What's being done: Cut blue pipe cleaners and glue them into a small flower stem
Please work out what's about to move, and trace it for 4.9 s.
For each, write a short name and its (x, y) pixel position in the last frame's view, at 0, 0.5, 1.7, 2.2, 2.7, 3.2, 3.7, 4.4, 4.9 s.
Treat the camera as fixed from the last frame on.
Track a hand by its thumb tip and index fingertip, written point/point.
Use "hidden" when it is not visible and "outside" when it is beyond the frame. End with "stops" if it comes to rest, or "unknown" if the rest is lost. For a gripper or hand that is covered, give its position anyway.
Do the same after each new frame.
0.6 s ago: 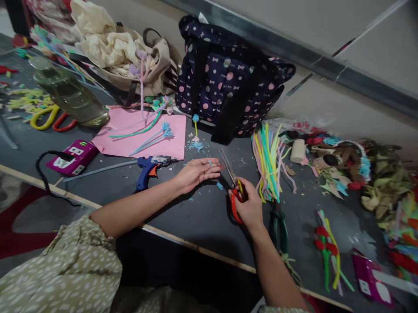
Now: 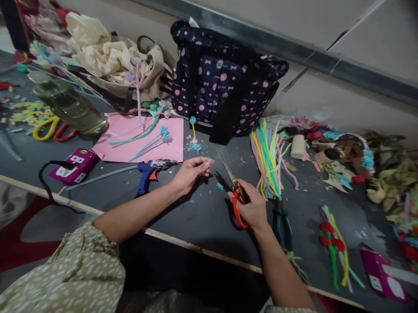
left hand: (213, 164)/(213, 163) (211, 162)/(210, 160) stops
right hand: (230, 194)/(234, 181) (228, 197)/(233, 183) (223, 197)/(229, 183) stops

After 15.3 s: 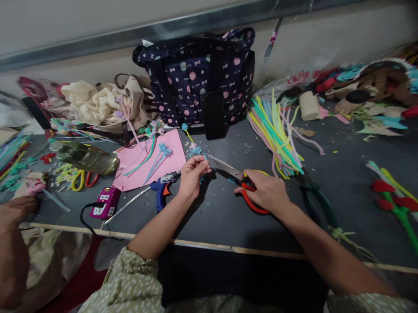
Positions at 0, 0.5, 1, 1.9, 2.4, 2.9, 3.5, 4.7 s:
red and yellow handled scissors: (242, 178) (242, 178) (241, 178) (242, 179) (242, 180) (246, 176) (250, 172) (255, 169)
blue pipe cleaner strands: (206, 158) (207, 158) (206, 159) (207, 161) (208, 162) (209, 161) (198, 160) hidden
left hand: (209, 162)/(205, 159) (209, 162)/(204, 161) (209, 163)/(204, 162) (211, 164)/(207, 164) (212, 164)/(208, 165) (211, 163)/(207, 162) (197, 166)/(201, 165) (196, 157)/(198, 149)
right hand: (237, 187)/(244, 178) (237, 188)/(244, 178) (237, 188)/(242, 177) (237, 189)/(243, 177) (238, 190)/(243, 179) (241, 183)/(249, 177) (243, 178)/(253, 172) (249, 173)/(256, 165)

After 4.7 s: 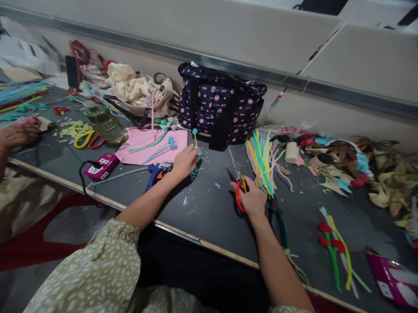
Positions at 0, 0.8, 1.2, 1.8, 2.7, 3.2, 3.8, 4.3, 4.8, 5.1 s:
red and yellow handled scissors: (239, 182) (252, 182) stops
blue hot glue gun: (155, 171) (155, 171) (156, 175) (134, 153) (138, 161) (138, 161) (138, 161) (137, 161) (125, 148) (129, 144)
left hand: (197, 157)/(201, 151) (195, 155)/(195, 158) (147, 174)/(160, 167) (129, 160)/(131, 156) unknown
right hand: (234, 182)/(241, 180) (246, 180)/(243, 179) stops

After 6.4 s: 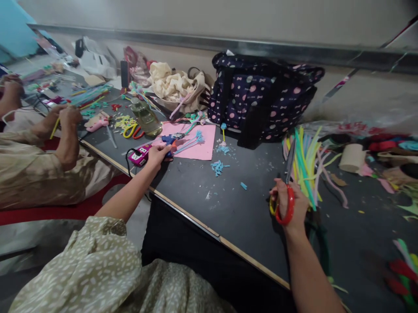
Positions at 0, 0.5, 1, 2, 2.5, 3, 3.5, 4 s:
red and yellow handled scissors: (287, 183) (287, 184) (287, 184) (285, 183) (283, 184) (278, 182) stops
short blue pipe cleaner piece: (244, 185) (244, 185) (244, 185) (244, 185) (246, 183) (249, 181) (249, 175) (248, 176)
left hand: (173, 146)/(169, 150) (172, 151)/(166, 156) (183, 135)/(180, 133) (234, 160)/(233, 161) (244, 185)/(243, 185) (247, 180)/(245, 182) (250, 176)/(247, 176) (249, 175)/(246, 175)
right hand: (279, 182)/(274, 186) (278, 182)/(274, 183) (279, 182)/(274, 186) (275, 181)/(274, 181) (275, 181)/(273, 180) (270, 182)/(271, 179) (268, 184)/(270, 179) (266, 184)/(269, 180)

